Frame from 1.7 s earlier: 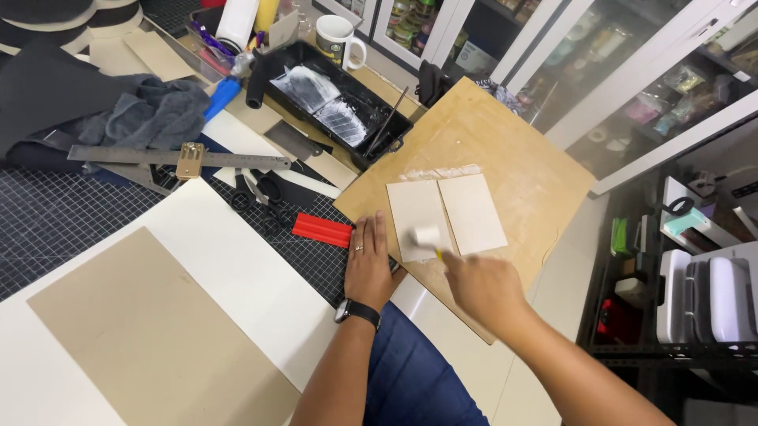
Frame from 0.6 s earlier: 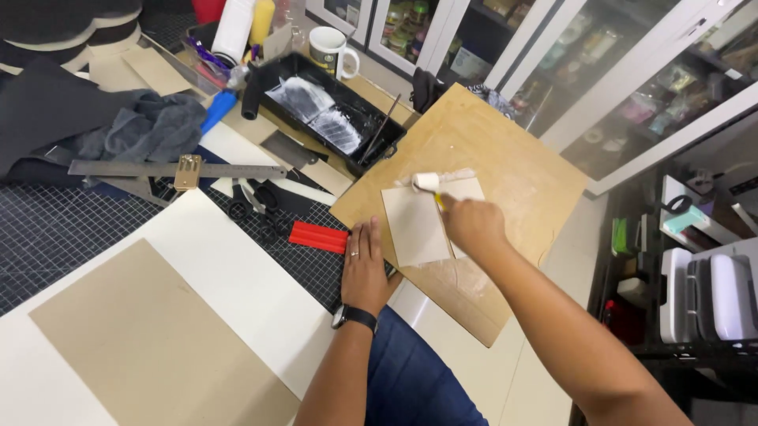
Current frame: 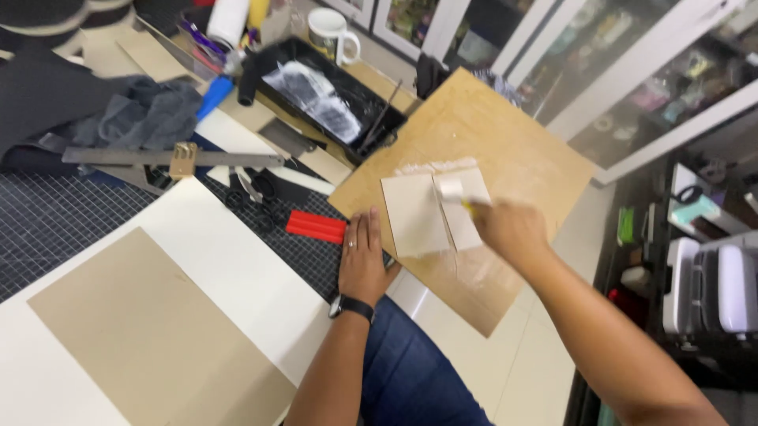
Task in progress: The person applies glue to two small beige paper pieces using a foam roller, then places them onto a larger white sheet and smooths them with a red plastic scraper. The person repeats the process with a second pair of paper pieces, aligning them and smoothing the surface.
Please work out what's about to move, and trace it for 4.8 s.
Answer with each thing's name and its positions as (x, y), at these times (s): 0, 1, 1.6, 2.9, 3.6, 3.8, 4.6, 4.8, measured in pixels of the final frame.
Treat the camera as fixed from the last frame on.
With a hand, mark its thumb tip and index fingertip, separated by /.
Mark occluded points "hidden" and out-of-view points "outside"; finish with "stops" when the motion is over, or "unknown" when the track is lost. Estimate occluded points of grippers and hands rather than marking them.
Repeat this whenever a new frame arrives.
foam roller with yellow handle: (464, 204) (502, 209) (502, 182) (349, 131) stops
small beige card piece: (416, 215) (416, 215) (416, 215) (416, 215) (406, 220) (400, 225) (380, 285) (325, 312)
left hand: (399, 263)/(372, 210) (398, 264)/(374, 209) (397, 264)/(374, 209) (417, 282)/(375, 217) (433, 263)/(367, 230) (443, 260)/(353, 232) (408, 345)/(321, 315) (354, 377)/(270, 346)
right hand: (478, 217)/(477, 211) (512, 218)/(509, 210) (514, 196)/(511, 185) (445, 214)/(445, 205) (432, 237)/(434, 236) (432, 245)/(430, 247) (397, 286)/(377, 263) (337, 322)/(320, 293)

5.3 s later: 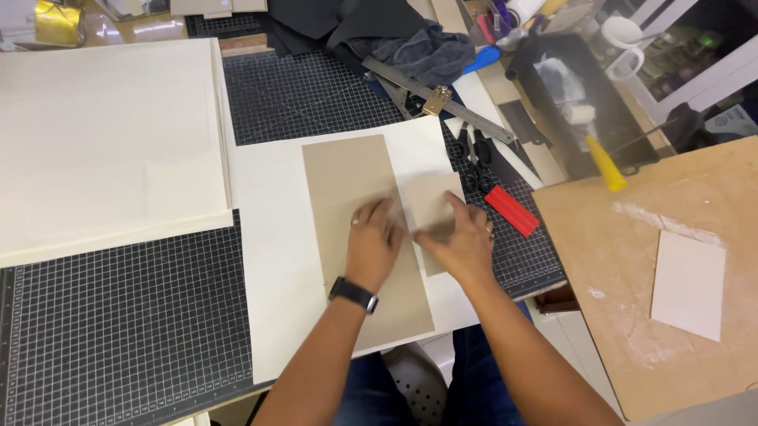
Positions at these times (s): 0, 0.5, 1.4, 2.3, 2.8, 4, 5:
right hand: (412, 236)/(448, 196) (402, 228)/(440, 192) (398, 224)/(438, 192) (403, 229)/(436, 190) (408, 234)/(439, 190) (399, 198)/(395, 184) (416, 188)/(409, 166)

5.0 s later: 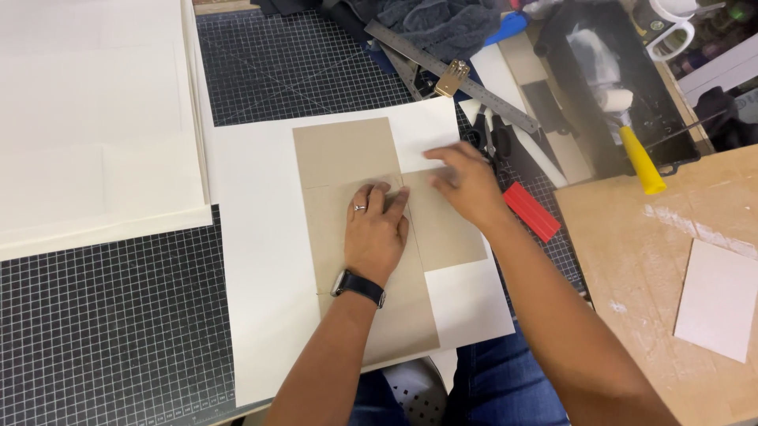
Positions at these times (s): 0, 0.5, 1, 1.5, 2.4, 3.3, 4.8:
left hand: (397, 213)/(405, 193) (403, 215)/(406, 191) (411, 222)/(407, 191) (412, 221)/(408, 191) (420, 235)/(410, 192) (416, 234)/(418, 195) (427, 261)/(413, 194)
right hand: (431, 181)/(425, 156) (475, 215)/(479, 196) (471, 214)/(475, 197) (472, 218)/(478, 196) (473, 219)/(478, 196) (462, 227)/(473, 200) (465, 250)/(452, 176)

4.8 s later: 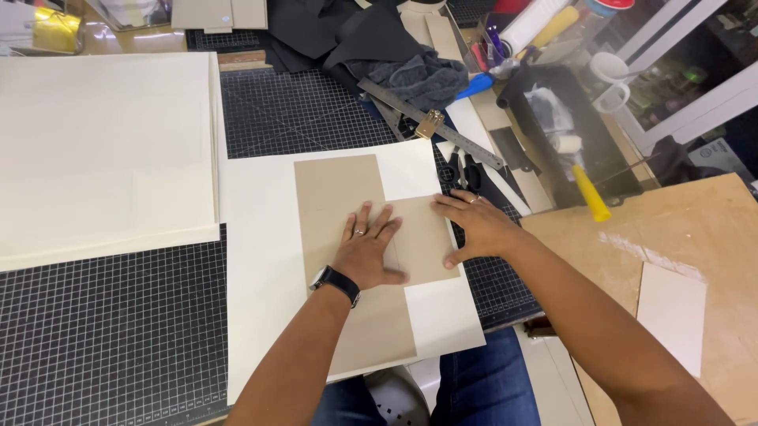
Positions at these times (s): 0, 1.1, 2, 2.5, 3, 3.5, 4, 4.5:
small beige card piece: (423, 240) (416, 258) (241, 349) (219, 280) (233, 267) stops
small beige card piece: (672, 314) (672, 314) (672, 314) (672, 314) (672, 314) (654, 316) (675, 322) (591, 340)
large white sheet with long beige panel: (353, 260) (340, 274) (284, 269) (315, 263) (319, 248) stops
left hand: (409, 280)/(398, 222) (342, 400)/(343, 395) (167, 222)/(180, 193) (294, 154)/(296, 118) (558, 291)/(579, 277) (649, 353)/(621, 297) (719, 382)/(606, 278) (632, 403)/(529, 296)
right hand: (443, 271)/(432, 207) (395, 242)/(412, 215) (376, 398)/(373, 352) (337, 413)/(315, 397) (624, 348)/(621, 336) (689, 346)/(685, 344) (744, 356)/(706, 350) (603, 353)/(592, 322)

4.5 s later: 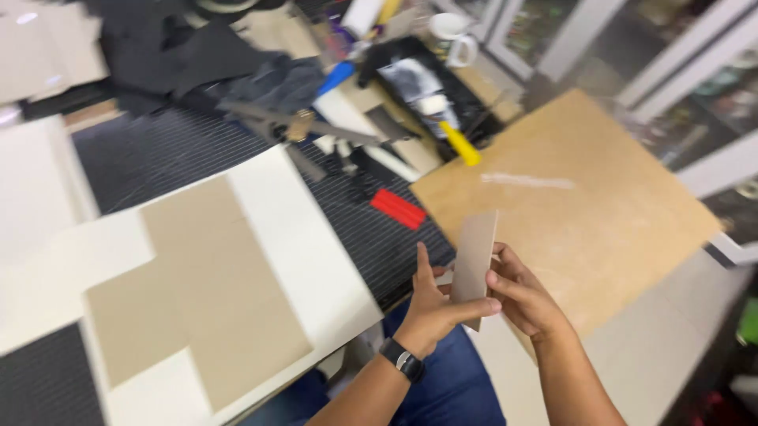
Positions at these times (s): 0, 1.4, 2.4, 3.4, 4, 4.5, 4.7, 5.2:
small beige card piece: (474, 267) (282, 236) (281, 238) stops
left hand: (498, 308)/(417, 249) (249, 246)/(250, 228) (249, 247)/(252, 229) (249, 246)/(251, 229) stops
right hand: (485, 275)/(478, 252) (256, 253)/(287, 209) (253, 254)/(286, 212) (257, 256)/(283, 213) (259, 254)/(283, 213) (259, 256)/(283, 214) (260, 255)/(284, 214) (264, 252)/(279, 212)

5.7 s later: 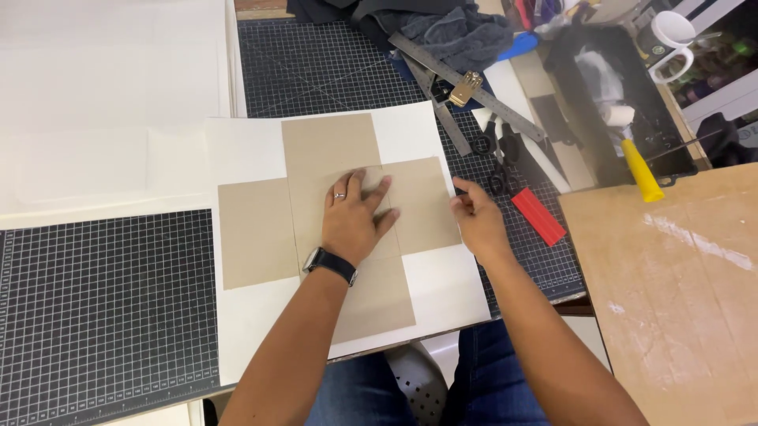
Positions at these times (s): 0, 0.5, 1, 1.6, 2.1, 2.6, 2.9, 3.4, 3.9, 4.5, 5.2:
small beige card piece: (257, 233) (257, 233) (257, 233) (257, 233) (257, 233) (257, 233) (257, 233) (257, 233) (253, 240) (259, 267) hidden
small beige card piece: (420, 206) (424, 207) (421, 207) (421, 207) (421, 207) (421, 207) (421, 207) (421, 210) (418, 209) (433, 243) hidden
large white sheet with long beige panel: (346, 225) (346, 225) (346, 225) (346, 225) (346, 225) (346, 225) (346, 225) (345, 227) (345, 228) (352, 260) (384, 170)
left hand: (395, 214)/(387, 182) (404, 230)/(400, 182) (407, 238)/(403, 192) (406, 237)/(401, 192) (408, 237)/(402, 191) (409, 238)/(403, 187) (405, 242)/(400, 190) (405, 256)/(397, 192) (403, 257)/(398, 203) outside/(364, 400) outside/(377, 415)
right hand: (453, 206)/(452, 184) (445, 216)/(447, 185) (447, 173)/(446, 155) (460, 143)/(463, 148) (455, 197)/(462, 175) (442, 207)/(443, 181) (455, 205)/(459, 158) (447, 239)/(428, 161) (446, 237)/(433, 152) (401, 363)/(360, 334) (572, 92)/(558, 94)

